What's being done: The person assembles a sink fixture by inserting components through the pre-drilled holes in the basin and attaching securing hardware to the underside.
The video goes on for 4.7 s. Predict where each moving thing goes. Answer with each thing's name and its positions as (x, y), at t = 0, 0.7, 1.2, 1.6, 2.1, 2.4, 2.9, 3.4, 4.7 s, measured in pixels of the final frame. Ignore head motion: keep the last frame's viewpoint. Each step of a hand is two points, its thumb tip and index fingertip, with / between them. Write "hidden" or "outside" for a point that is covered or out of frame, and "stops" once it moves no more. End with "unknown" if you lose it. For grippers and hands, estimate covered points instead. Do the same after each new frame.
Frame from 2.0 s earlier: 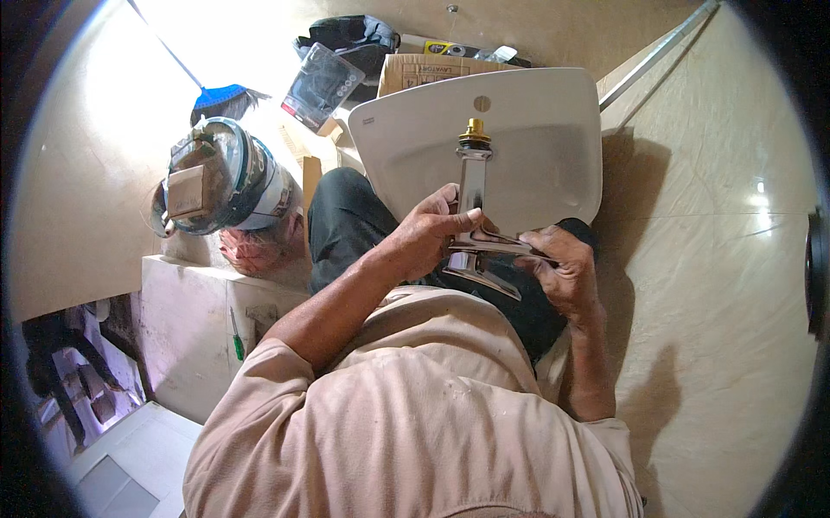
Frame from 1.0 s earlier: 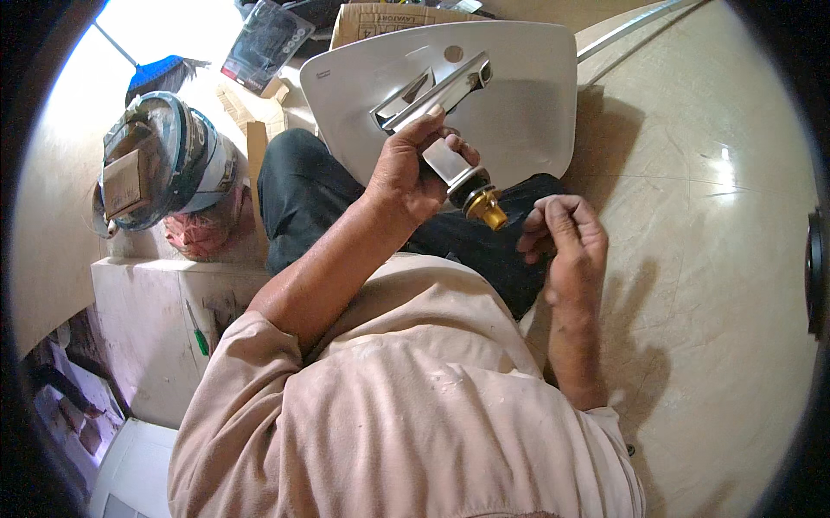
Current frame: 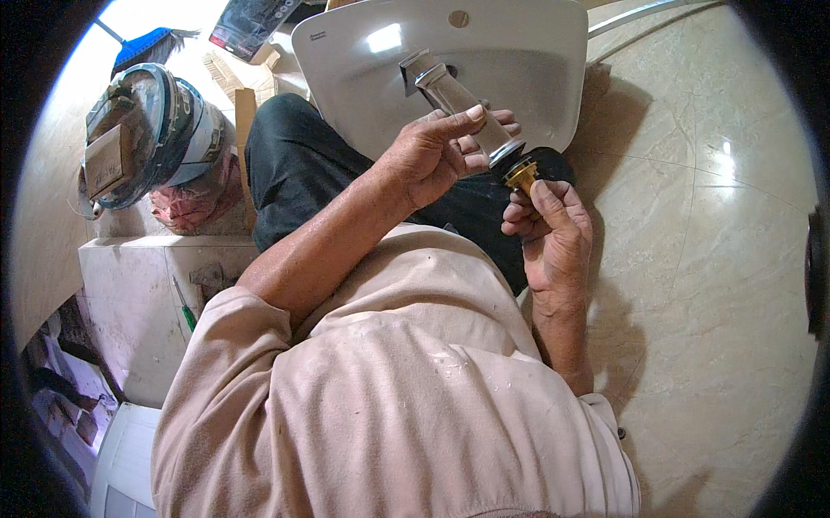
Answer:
chrome faucet: (467, 114) (470, 123) (474, 131) (474, 136) (473, 135) (473, 136) (479, 144) (484, 146) (483, 150)
brass mounting nut: (521, 174) (516, 187) (513, 201) (510, 204) (507, 204) (506, 204) (512, 218) (513, 222) (520, 219)
flat metal washer: (517, 167) (512, 180) (511, 195) (508, 198) (505, 198) (505, 198) (511, 213) hidden hidden
left hand: (478, 109)/(492, 110) (480, 118)/(491, 119) (483, 128)/(498, 129) (482, 132)/(497, 135) (479, 134)/(498, 137) (479, 135)/(497, 138) (491, 142)/(507, 135) (499, 158)/(515, 143) (496, 153)/(508, 144)
right hand: (544, 180)/(539, 185) (532, 189)/(530, 197) (543, 210)/(526, 208) (537, 215)/(526, 217) (534, 214)/(523, 218) (533, 215)/(525, 218) (537, 219)/(526, 222) (508, 224)/(521, 217) (504, 226)/(530, 207)

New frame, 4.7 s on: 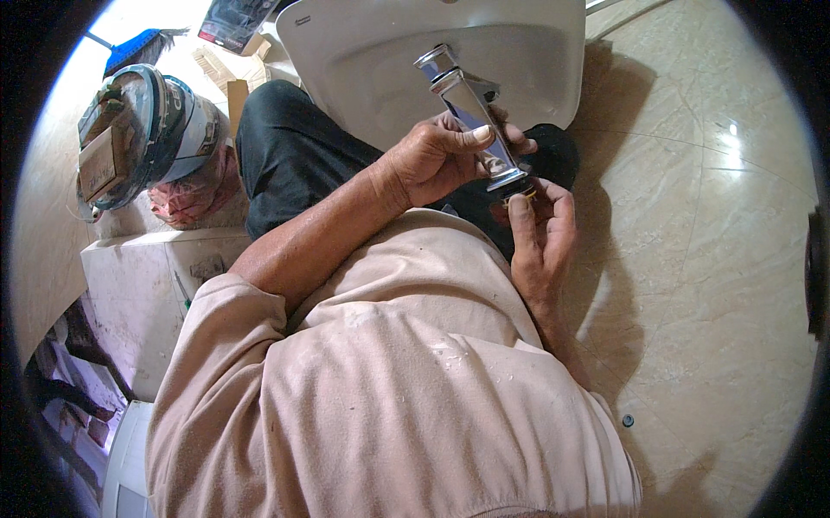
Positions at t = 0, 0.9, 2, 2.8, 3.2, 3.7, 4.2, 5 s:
chrome faucet: (477, 124) (472, 117) (472, 114) (474, 120) (477, 120) (493, 125) (502, 123) (529, 132)
brass mounting nut: (520, 197) (522, 185) (522, 183) (518, 187) (527, 185) (519, 189) (510, 205) (512, 217)
flat metal washer: hidden hidden (517, 176) (515, 180) (523, 179) (519, 184) (511, 199) hidden
left hand: (491, 126)/(504, 117) (482, 115)/(491, 107) (479, 111)/(499, 106) (482, 115)/(502, 115) (487, 119)/(506, 115) (499, 120)/(505, 139) (505, 123)/(501, 140) (523, 144)/(536, 131)
right hand: (503, 204)/(531, 184) (498, 194)/(526, 177) (503, 187)/(533, 173) (495, 198)/(533, 170) (506, 191)/(540, 175) (552, 172)/(512, 198) (538, 184)/(501, 207) (539, 200)/(508, 200)

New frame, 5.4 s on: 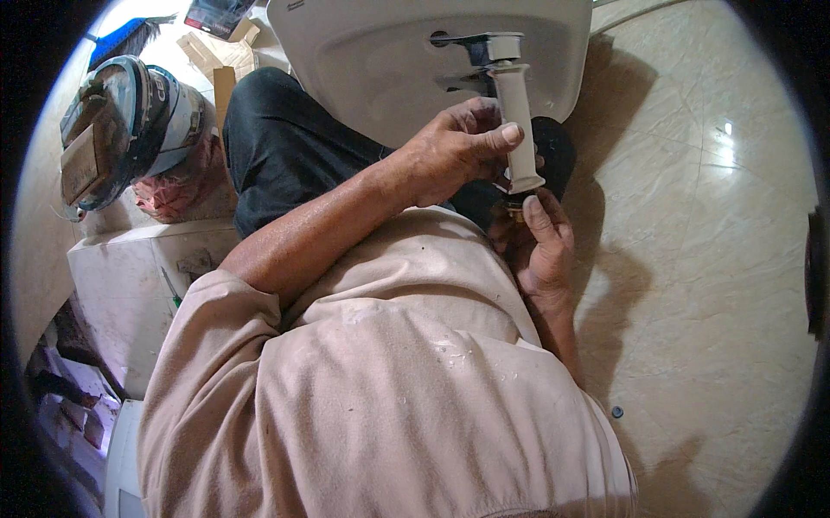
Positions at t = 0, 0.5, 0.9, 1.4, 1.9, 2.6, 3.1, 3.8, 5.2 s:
chrome faucet: (516, 122) (482, 107) (484, 104) (481, 101) (478, 101) (474, 97) stops
brass mounting nut: (517, 208) (530, 173) (537, 168) (534, 163) stops
flat metal washer: hidden (526, 165) (529, 161) (527, 155) (524, 156) (520, 153) (519, 153) stops
left hand: (516, 128)/(523, 119) (476, 99)/(501, 105) (482, 97)/(504, 103) (474, 92)/(500, 102) (470, 92)/(499, 103) (467, 89)/(496, 98) (466, 91)/(495, 100) (468, 90)/(494, 98) (463, 90)/(487, 94)
right hand: (533, 196)/(518, 189) (522, 183)/(545, 165) (511, 182)/(537, 165) (511, 178)/(553, 151) (508, 176)/(548, 151) (507, 176)/(549, 148) (508, 178)/(540, 154) (510, 173)/(544, 148) (502, 177)/(537, 144)

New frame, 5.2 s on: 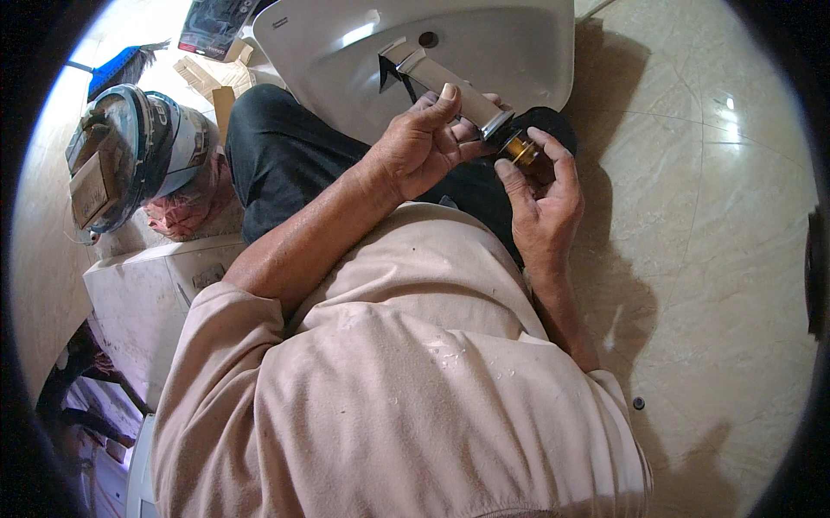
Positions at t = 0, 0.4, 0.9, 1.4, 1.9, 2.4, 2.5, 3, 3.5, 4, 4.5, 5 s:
flat metal washer: (508, 139) (502, 137) (504, 136) (504, 136) (502, 136) (503, 138) (500, 137) (503, 138) (499, 138) (489, 135) stops
left hand: (449, 87)/(474, 89) (444, 86)/(470, 88) (445, 89)/(469, 92) (445, 88)/(471, 90) (442, 84)/(456, 105) (445, 87)/(468, 100) (441, 88)/(466, 100) (443, 84)/(470, 96) (439, 87)/(462, 96) stops

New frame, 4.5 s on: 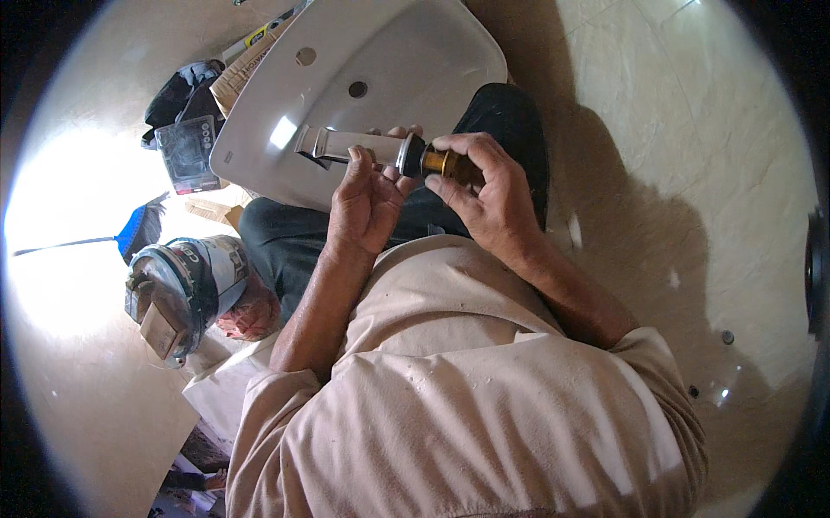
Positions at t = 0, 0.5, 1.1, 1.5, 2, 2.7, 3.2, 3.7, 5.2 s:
chrome faucet: (370, 149) (369, 151) (368, 154) (370, 149) (377, 146) (358, 146) (371, 127) (377, 117) (378, 154)
brass mounting nut: (450, 163) (449, 168) (453, 171) (454, 171) (454, 188) hidden hidden hidden hidden
flat metal washer: (423, 158) (422, 161) (414, 166) (404, 164) (420, 163) (392, 168) (428, 162) (449, 151) (460, 170)
left hand: (353, 146)/(375, 138) (358, 151)/(376, 139) (356, 153)/(374, 138) (361, 145)/(378, 132) (366, 141)/(384, 127) (335, 147)/(355, 139) (366, 117)/(388, 114) (367, 120)/(388, 111) (367, 142)/(393, 142)
right hand: (432, 180)/(440, 142) (435, 180)/(446, 150) (432, 189)/(443, 161) (443, 173)/(453, 146) (450, 169)/(443, 164) (510, 180)/(517, 182) (541, 172)/(547, 172) (433, 174)/(450, 129) (452, 189)/(461, 150)

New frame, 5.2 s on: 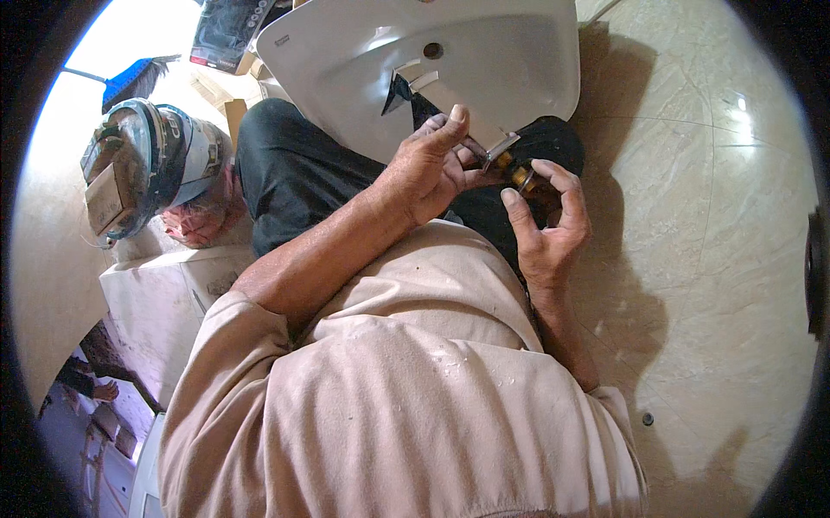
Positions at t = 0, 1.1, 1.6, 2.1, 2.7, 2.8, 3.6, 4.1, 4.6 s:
chrome faucet: (456, 122) (469, 121) (415, 91) (348, 103) (347, 114) (341, 116) (381, 98) (380, 81) (362, 94)
flat metal washer: (528, 181) (478, 210) (478, 210) (445, 202) hidden hidden hidden hidden hidden
left hand: (459, 106)/(472, 119) (455, 109)/(468, 129) (399, 77)/(418, 89) (332, 93)/(360, 91) (328, 103)/(357, 102) (321, 106)/(352, 105) (351, 95)/(375, 96) (377, 75)/(388, 72) (355, 90)/(374, 81)
right hand: (509, 193)/(538, 165) (510, 177)/(527, 156) (502, 166)/(508, 149) (449, 202)/(442, 192) (474, 190)/(461, 185) (470, 201)/(457, 199) (512, 229)/(520, 229) (494, 232)/(500, 235) (585, 194)/(589, 191)

